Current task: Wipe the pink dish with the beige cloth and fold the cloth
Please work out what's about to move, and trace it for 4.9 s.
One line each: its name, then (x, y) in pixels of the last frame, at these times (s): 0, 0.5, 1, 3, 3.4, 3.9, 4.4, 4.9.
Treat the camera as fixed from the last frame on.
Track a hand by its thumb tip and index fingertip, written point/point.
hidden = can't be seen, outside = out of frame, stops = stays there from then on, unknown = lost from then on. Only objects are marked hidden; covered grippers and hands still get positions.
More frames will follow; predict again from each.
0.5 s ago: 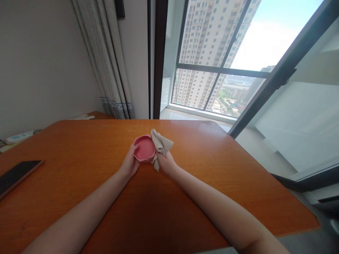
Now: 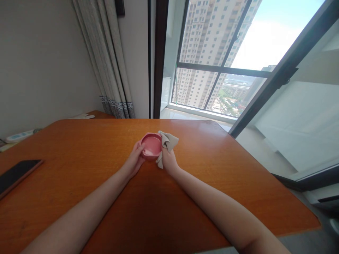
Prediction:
pink faceted dish: (151, 146) (147, 145) (144, 146) (148, 151) (148, 149) (145, 150) (147, 151) (144, 147)
left hand: (146, 144)/(146, 138) (144, 143)/(143, 138) (140, 143)/(142, 140) (145, 144)/(146, 141) (143, 144)/(144, 142) (141, 144)/(143, 141) (141, 143)/(144, 142) (138, 144)/(138, 141)

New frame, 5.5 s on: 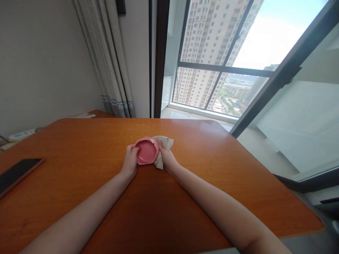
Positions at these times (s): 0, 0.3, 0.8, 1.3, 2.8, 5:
beige cloth: (163, 148) (161, 150) (160, 151) (160, 151) (153, 164) (155, 152)
left hand: (139, 145)/(137, 145) (137, 144)/(137, 141) (137, 143)/(138, 140) (137, 142)/(140, 139) (133, 142)/(135, 139) (156, 162)/(156, 163)
right hand: (158, 143)/(155, 143) (157, 143)/(154, 143) (157, 143)/(154, 143) (158, 143)/(154, 142) (153, 152)/(153, 145) unknown

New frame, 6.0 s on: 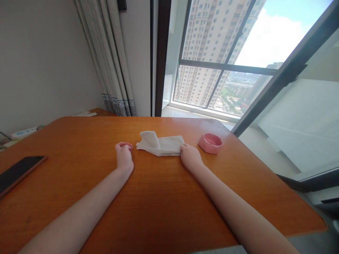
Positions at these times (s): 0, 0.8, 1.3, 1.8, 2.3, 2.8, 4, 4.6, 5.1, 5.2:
beige cloth: (160, 145) (162, 150) (160, 156) (159, 155) (160, 155) (159, 155) (153, 149) (154, 153) stops
left hand: (130, 147)/(125, 144) (140, 143)/(140, 145) (144, 146)/(140, 145) (139, 142)/(136, 147) (144, 144)/(143, 139) (151, 155)/(151, 147) (128, 141)/(123, 137) (164, 164)/(172, 160) (151, 151)/(150, 144) (151, 152)/(148, 143)
right hand: (184, 152)/(181, 153) (172, 158)/(170, 148) (181, 150)/(183, 141) (184, 149)/(181, 145) (182, 147)/(180, 142) (171, 152)/(176, 143) (173, 156)/(171, 147) (167, 159)/(169, 141) (172, 150)/(167, 146) (169, 152)/(165, 146)

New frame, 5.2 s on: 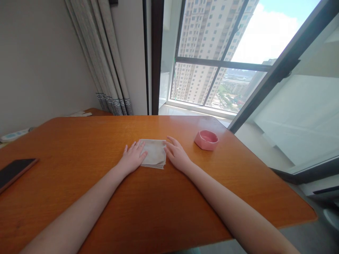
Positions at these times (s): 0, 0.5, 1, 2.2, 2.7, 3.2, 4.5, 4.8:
beige cloth: (152, 153) (161, 163) (224, 173) (229, 172) stops
left hand: (147, 151)/(144, 142) (143, 146)/(146, 144) (149, 152)/(150, 149) (152, 160)/(150, 162) (152, 160)/(150, 162) (153, 160)/(150, 162) (152, 160)/(155, 158) (152, 160)/(155, 159)
right hand: (165, 150)/(161, 144) (164, 163)/(172, 167) (231, 171)/(223, 163) (154, 156)/(155, 159) (154, 156)/(155, 159) (154, 156)/(154, 159) (196, 137)/(200, 141) (196, 143)/(201, 143)

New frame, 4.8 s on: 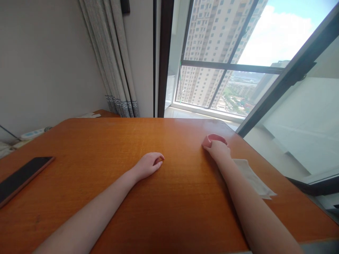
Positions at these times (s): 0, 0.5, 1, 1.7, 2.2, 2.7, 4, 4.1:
pink faceted dish: (215, 143) (168, 151) (139, 134) (101, 139) stops
beige cloth: (249, 179) (249, 179) (249, 179) (249, 179) (249, 179) (223, 178) (70, 177) (70, 177)
left hand: (162, 163)/(164, 162) (165, 166)/(170, 154) (141, 145)/(138, 143) (112, 144)/(105, 140) (111, 145)/(106, 141) (152, 151)/(157, 147) (148, 163)/(148, 164) (159, 159)/(160, 159)
right hand: (205, 147)/(210, 147) (166, 165)/(167, 160) (180, 147)/(178, 141) (188, 146)/(187, 144) (193, 148)/(194, 147) (208, 165)/(208, 162) (168, 149)/(167, 145) (168, 148)/(166, 143)

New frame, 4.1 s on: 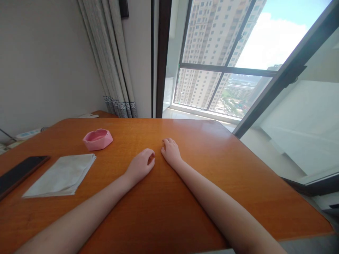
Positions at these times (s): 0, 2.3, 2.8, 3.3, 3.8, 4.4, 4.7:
pink faceted dish: (98, 139) (99, 139) (138, 136) (160, 148) stops
beige cloth: (63, 175) (63, 175) (63, 175) (63, 175) (63, 175) (80, 171) (87, 170)
left hand: (154, 158)/(155, 158) (112, 139)/(107, 138) (144, 142)/(142, 141) (165, 158)/(164, 157) (160, 157)/(163, 149) unknown
right hand: (163, 147)/(162, 142) (162, 149)/(159, 149) (169, 137)/(165, 137) (170, 135)/(166, 138) (165, 140)/(163, 140) stops

